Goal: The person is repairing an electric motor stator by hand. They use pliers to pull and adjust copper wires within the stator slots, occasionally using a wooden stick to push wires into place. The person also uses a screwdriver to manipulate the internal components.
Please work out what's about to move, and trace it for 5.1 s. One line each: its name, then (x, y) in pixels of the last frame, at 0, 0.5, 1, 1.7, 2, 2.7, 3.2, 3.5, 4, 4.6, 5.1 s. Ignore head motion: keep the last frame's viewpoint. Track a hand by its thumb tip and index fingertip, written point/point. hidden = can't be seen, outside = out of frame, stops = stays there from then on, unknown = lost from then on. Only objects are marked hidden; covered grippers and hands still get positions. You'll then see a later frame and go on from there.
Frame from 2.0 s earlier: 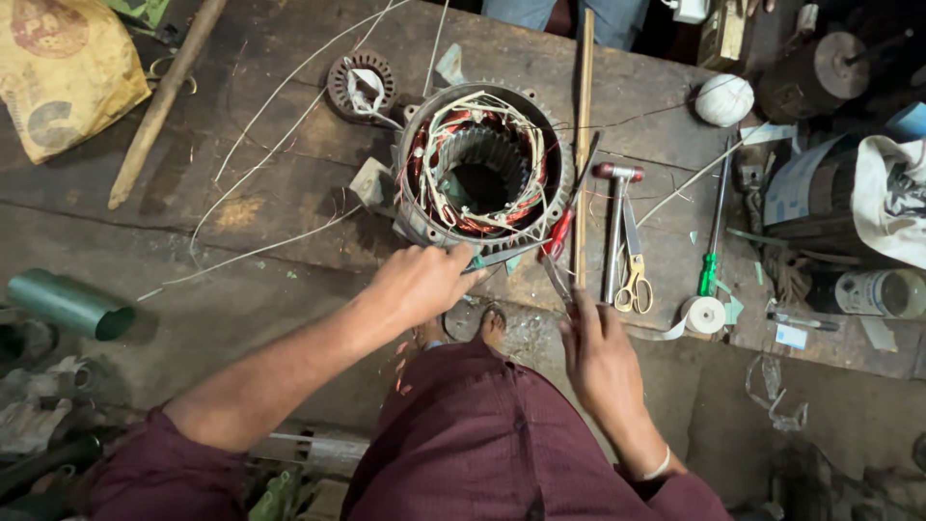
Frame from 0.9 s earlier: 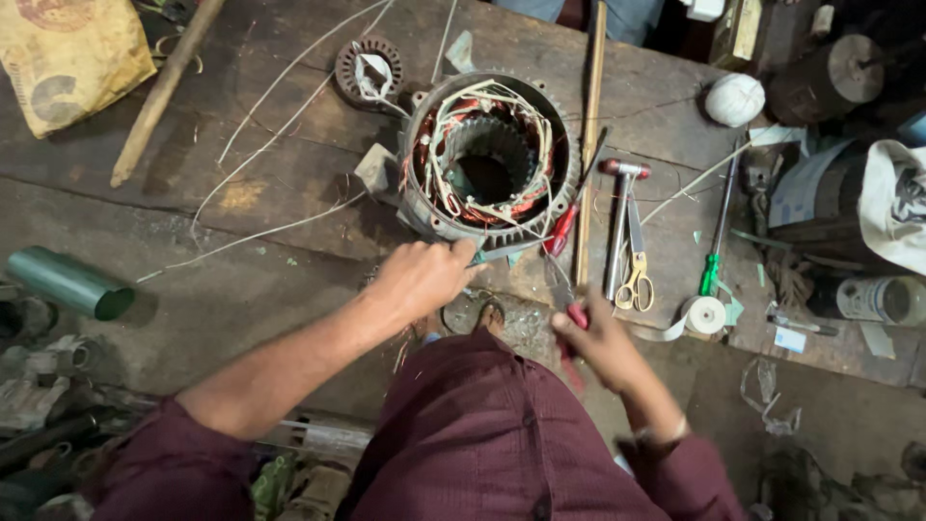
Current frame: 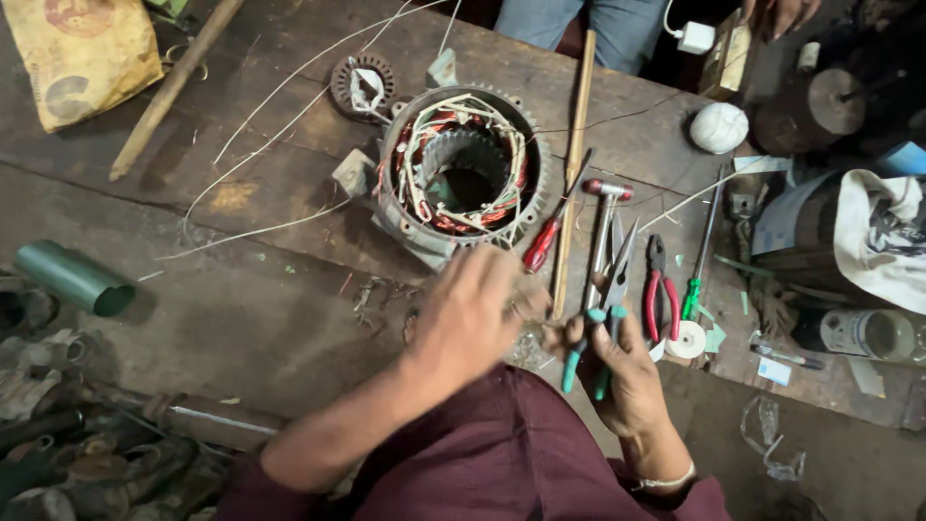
teal-handled long-nose pliers: (600, 318) (572, 304) (529, 273) (634, 295) (642, 274) stops
motor stator with copper windings: (463, 169) (463, 169) (463, 169) (463, 169) (463, 169) (478, 183) (463, 178) stops
copper lead wire with white sleeve: hidden hidden hidden hidden hidden hidden (466, 258) (466, 258) (469, 250) (473, 238) (480, 239)
left hand: (549, 300)/(519, 277) (512, 297)/(513, 291) (505, 303)/(514, 282) (507, 365)/(513, 363) (317, 241)/(329, 240) (370, 163)/(379, 157) (373, 100)/(379, 93) (423, 255)/(439, 229) (460, 250)/(456, 239) (465, 234)/(452, 234) (472, 234)/(460, 234)
right hand: (601, 323)/(588, 300) (565, 322)/(571, 289) (530, 298)/(522, 262) (624, 305)/(629, 277) (643, 295)/(650, 263) (581, 174)/(562, 162) (544, 239)/(553, 214) (496, 284)/(498, 270) (474, 256)/(469, 232) (489, 238)/(490, 229) (483, 241)/(485, 227)

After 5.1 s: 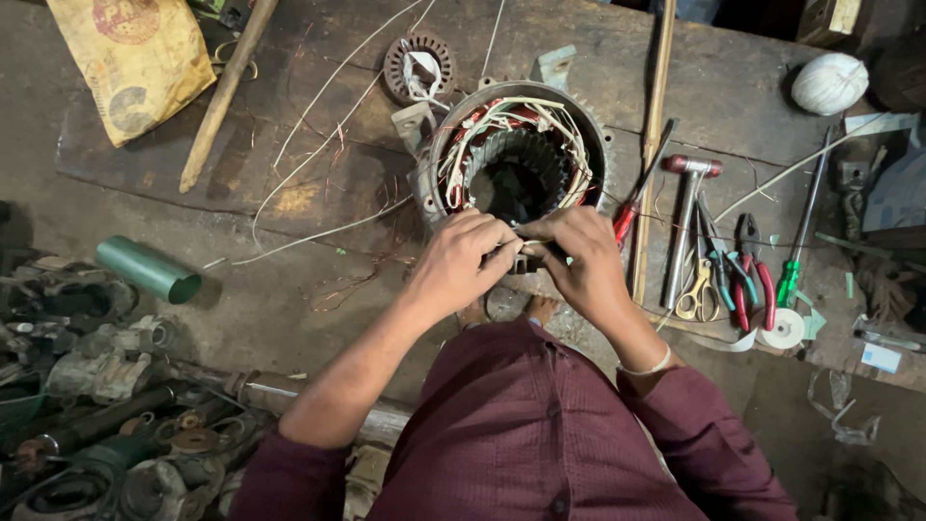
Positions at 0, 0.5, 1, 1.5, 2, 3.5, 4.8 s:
copper lead wire with white sleeve: (528, 243) (526, 242) (528, 243) (523, 253) (527, 240) (556, 243) (521, 234)
left hand: (518, 247)/(506, 247) (518, 245)/(501, 248) (523, 245)/(508, 246) (509, 252)/(504, 247) (500, 251)/(502, 233) (537, 249)/(537, 242) (480, 235)/(481, 218)
right hand: (531, 251)/(533, 237) (532, 248)/(536, 238) (532, 251)/(536, 236) (532, 259)/(537, 248) (548, 245)/(552, 234) (568, 243)/(575, 230) (574, 312)/(567, 292)

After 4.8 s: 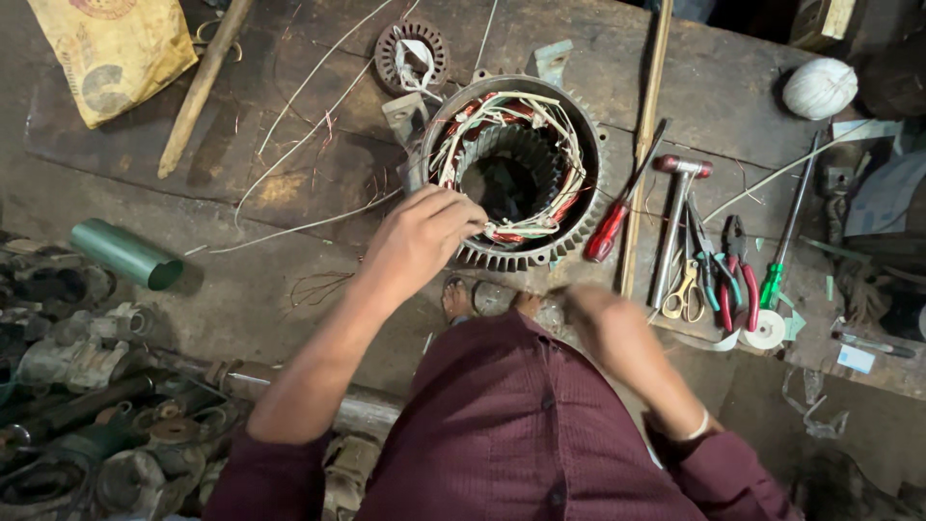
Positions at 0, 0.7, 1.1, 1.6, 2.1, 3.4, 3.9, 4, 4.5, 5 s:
copper lead wire with white sleeve: (518, 229) (539, 218) (537, 217) (530, 223) (537, 232) (489, 216) (481, 221) (485, 225) (482, 225) (477, 220)
left hand: (477, 230)/(479, 212) (481, 230)/(507, 219) (482, 229)/(500, 218) (474, 224)/(493, 213) (414, 209)/(424, 199) (435, 199)/(448, 190) (434, 189)/(457, 192) (439, 198)/(456, 197) (440, 196)/(463, 199) (457, 192)/(470, 192)
right hand: (567, 309)/(561, 288) (591, 227)/(573, 213) (585, 208)/(563, 201) (576, 213)/(560, 202) (577, 231)/(565, 214) (538, 242)/(526, 225) (531, 251)/(512, 232) (531, 252)/(513, 232) (538, 249)/(519, 234) (542, 241)/(511, 213)

